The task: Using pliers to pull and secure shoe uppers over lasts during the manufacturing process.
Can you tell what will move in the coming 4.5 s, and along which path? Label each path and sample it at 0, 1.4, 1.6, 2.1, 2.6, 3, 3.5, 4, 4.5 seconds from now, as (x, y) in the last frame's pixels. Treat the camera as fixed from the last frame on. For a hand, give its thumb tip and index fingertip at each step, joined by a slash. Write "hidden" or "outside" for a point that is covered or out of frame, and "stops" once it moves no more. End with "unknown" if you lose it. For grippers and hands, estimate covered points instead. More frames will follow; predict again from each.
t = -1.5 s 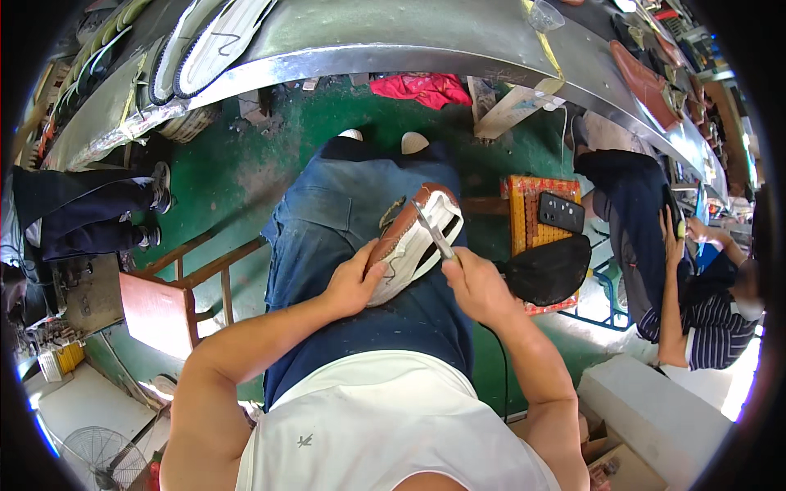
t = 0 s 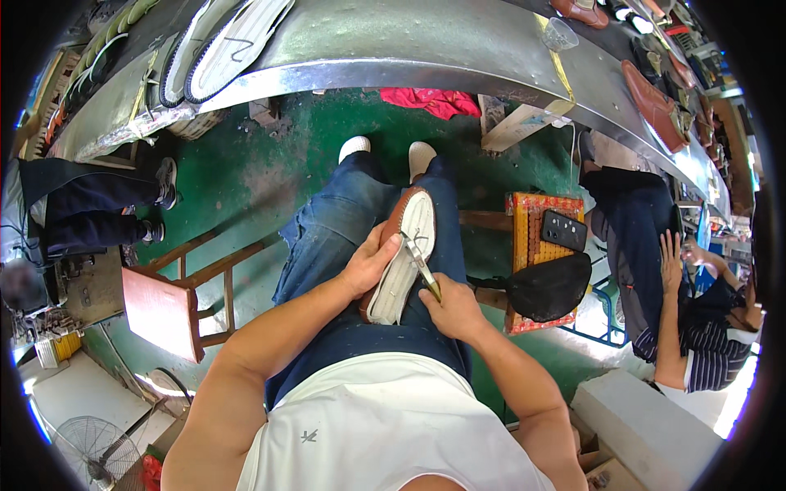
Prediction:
metal lasting pliers: (422, 266) (430, 305) (439, 305) (443, 254) (457, 282) (452, 265) (457, 240) (455, 270) (428, 280)
brown leather shoe on a last: (400, 255) (405, 260) (415, 261) (410, 261) (387, 228) outside outside stops
black leather shoe on a last: (236, 47) (236, 47) (236, 47) (236, 47) (236, 47) (236, 47) (240, 39) (335, 148) (388, 268)
left hand: (396, 236)/(395, 224) (423, 257)/(405, 237) (406, 288)/(392, 239) (397, 286)/(378, 239) (362, 259)/(370, 205) outside outside (337, 98)/(348, 56) (388, 238)/(395, 202)
right hand: (424, 295)/(432, 287) (442, 324)/(449, 313) (447, 322)/(456, 326) (447, 272)/(450, 282) (463, 292)/(449, 303) (463, 272)/(444, 288) (469, 245)/(450, 265) (455, 287)/(446, 291) (425, 313)/(416, 303)

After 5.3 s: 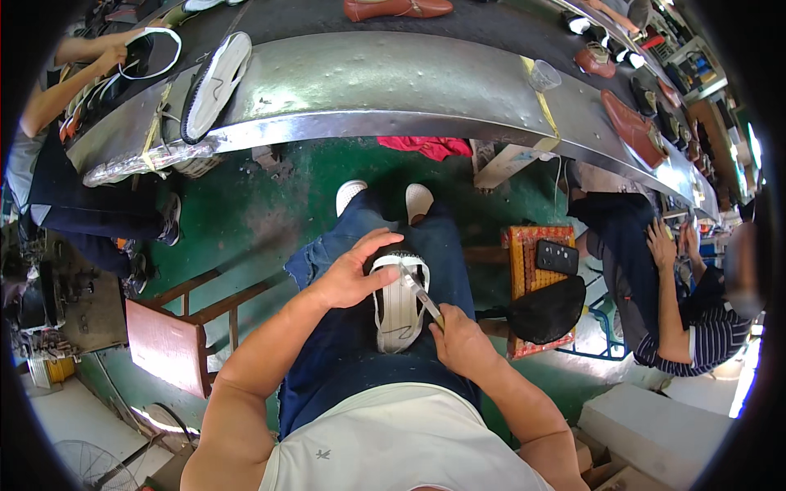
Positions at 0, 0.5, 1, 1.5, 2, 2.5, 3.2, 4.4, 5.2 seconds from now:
metal lasting pliers: (425, 300) (425, 260) (435, 282) (443, 301) (448, 330) (433, 323) (466, 276) (472, 309) (434, 307)
black leather shoe on a last: (399, 298) (401, 296) (419, 298) (412, 294) (426, 291) (426, 285) (427, 289) (411, 303) (413, 297)
left hand: (393, 268)/(401, 241) (395, 261)/(399, 231) (397, 284)/(398, 263) (406, 288)/(394, 272) (409, 332)/(394, 283) (390, 285)/(393, 274) (415, 312)/(427, 281) (436, 270)/(423, 254) (399, 286)/(405, 271)
right hand: (431, 327)/(439, 310) (429, 291)/(437, 289) (433, 299)/(433, 278) (427, 312)/(429, 302) (464, 350)/(464, 321) (449, 346)/(453, 321) (462, 304)/(470, 300) (466, 339)/(465, 330) (442, 331)/(450, 324)

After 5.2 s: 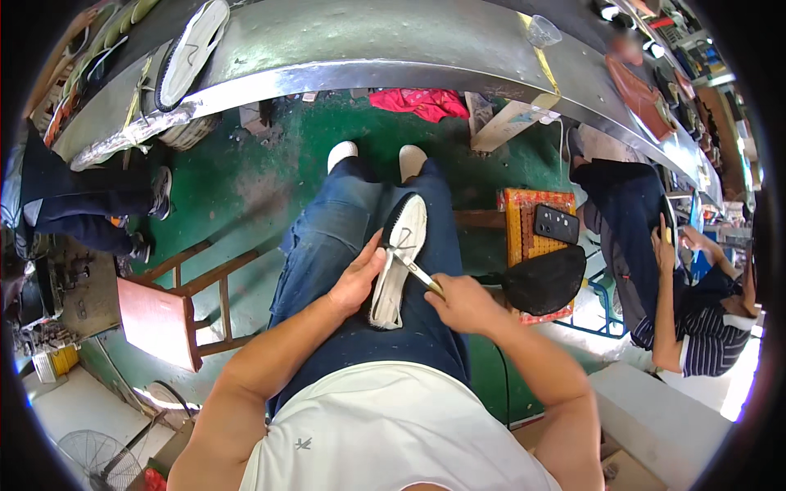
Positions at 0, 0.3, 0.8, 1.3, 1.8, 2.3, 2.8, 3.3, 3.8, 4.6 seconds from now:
metal lasting pliers: (419, 271) (422, 258) (430, 269) (449, 224) (437, 254) (405, 298) (435, 308) (447, 284) (443, 249) (436, 263)
black leather shoe on a last: (398, 260) (398, 255) (402, 254) (400, 256) (394, 259) (391, 258) (406, 261) (368, 225) outside outside
black leather shoe on a last: (192, 54) (192, 54) (192, 54) (192, 54) (192, 54) (192, 54) (192, 54) (192, 54) (192, 54) (267, 168)
left hand: (380, 249)/(388, 234) (395, 250)/(388, 226) (394, 257)/(403, 224) (397, 253)/(378, 216) (399, 254)/(384, 221) (399, 256)/(393, 227) (392, 295)/(378, 255) (341, 251)/(347, 215) outside (253, 103)/(272, 84)
right hand: (427, 297)/(437, 290) (432, 281)/(441, 274) (434, 285)/(423, 291) (444, 251)/(442, 262) (442, 285)/(453, 289) (416, 317)/(424, 297) (445, 327)/(454, 333) (450, 292)/(439, 302) (458, 257)/(438, 274) (440, 281)/(432, 287)

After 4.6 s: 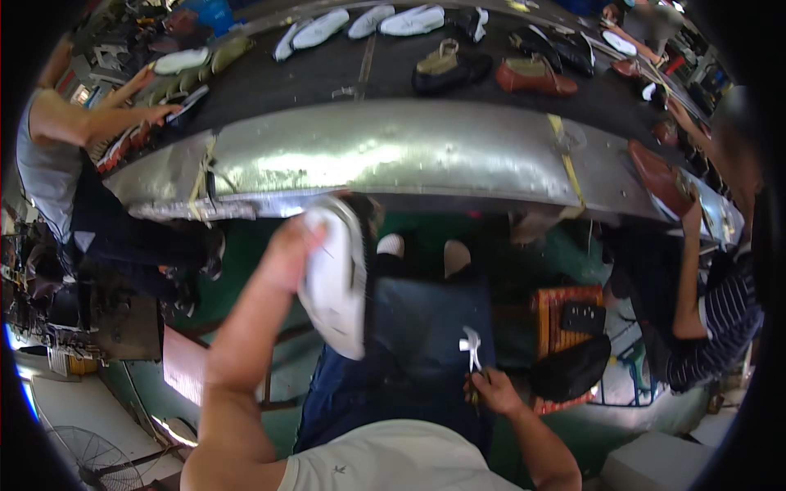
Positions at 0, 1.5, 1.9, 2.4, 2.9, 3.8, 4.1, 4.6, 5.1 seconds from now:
metal lasting pliers: (473, 360) (451, 354) (436, 327) (461, 354) (470, 381) (472, 346) (467, 326) (467, 347) (500, 363)
black leather shoe on a last: (335, 277) (416, 350) (413, 350) (434, 346) (457, 348) (445, 345) (447, 344) (448, 338) (440, 345)
left hand: (328, 226)/(342, 202) (412, 315)/(414, 296) (405, 327)/(409, 295) (411, 366)/(409, 321) (427, 382)/(423, 333) (438, 350)/(444, 322) (445, 365)/(452, 327) (422, 387)/(419, 332) (466, 308)/(452, 294)
right hand: (475, 376)/(467, 380) (455, 374)/(460, 371) (440, 350)/(452, 345) (446, 364)/(450, 354) (479, 399)/(484, 377) (480, 371)/(486, 367) (470, 348)/(478, 344) (469, 368)/(474, 369) (489, 385)/(488, 380)

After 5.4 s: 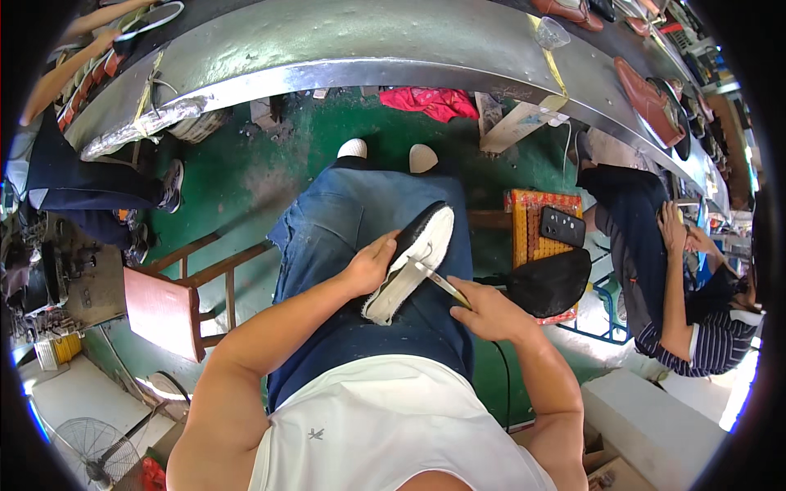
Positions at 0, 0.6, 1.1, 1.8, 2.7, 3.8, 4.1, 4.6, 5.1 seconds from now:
metal lasting pliers: (442, 284) (434, 277) (440, 282) (448, 264) (438, 254) (428, 310) (443, 281) (595, 116) (598, 80)
black leather shoe on a last: (409, 263) (409, 258) (412, 261) (415, 256) (415, 264) (420, 266) (421, 260) (403, 158) outside
left hand: (390, 240)/(397, 234) (403, 266)/(397, 224) (409, 269)/(403, 226) (410, 266)/(404, 224) (425, 260)/(404, 233) (397, 294)/(391, 251) (399, 290)/(389, 247) (356, 187)/(367, 149) outside
right hand: (454, 309)/(450, 277) (442, 294)/(446, 281) (449, 301)/(443, 294) (451, 277)/(458, 267) (450, 271)/(464, 271) (442, 325)/(453, 322) (440, 305)/(446, 304) (592, 139)/(602, 131) (600, 91)/(612, 91)

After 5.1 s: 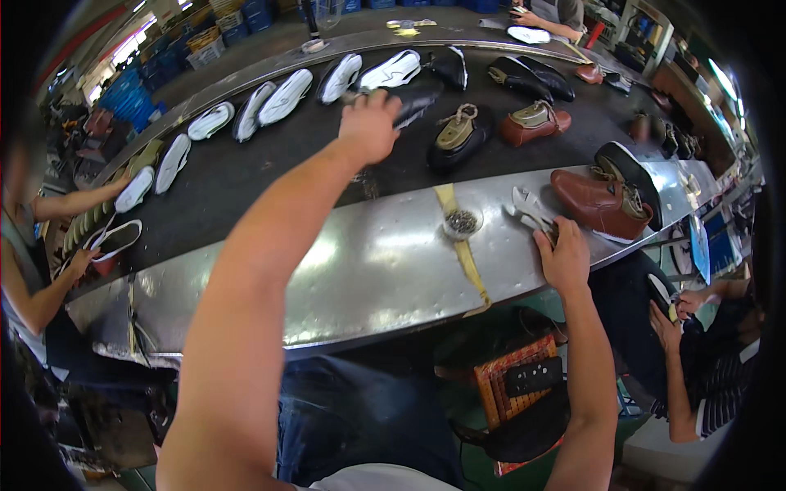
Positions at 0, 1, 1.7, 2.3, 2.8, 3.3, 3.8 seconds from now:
metal lasting pliers: (536, 217) (534, 234) (542, 215) (412, 405) (374, 443) (351, 421) (363, 465)
black leather shoe on a last: (399, 108) (420, 125) stops
black leather shoe on a last: (391, 70) (386, 77) (180, 305) (322, 458) outside (363, 477) (301, 483)
black leather shoe on a last: (340, 77) (356, 67) (123, 316) (139, 365) stops
left hand: (385, 134)/(389, 109) (374, 84)/(347, 91) (182, 346)/(158, 319) (322, 475)/(288, 438) (345, 480)/(348, 472) (321, 418)/(329, 418) (303, 467)/(297, 435)
right hand: (539, 234)/(555, 221) (537, 250)/(551, 230) (540, 241)/(555, 225) (424, 400)/(398, 411) (378, 472)/(382, 455) (349, 448)/(366, 438) outside/(363, 478)

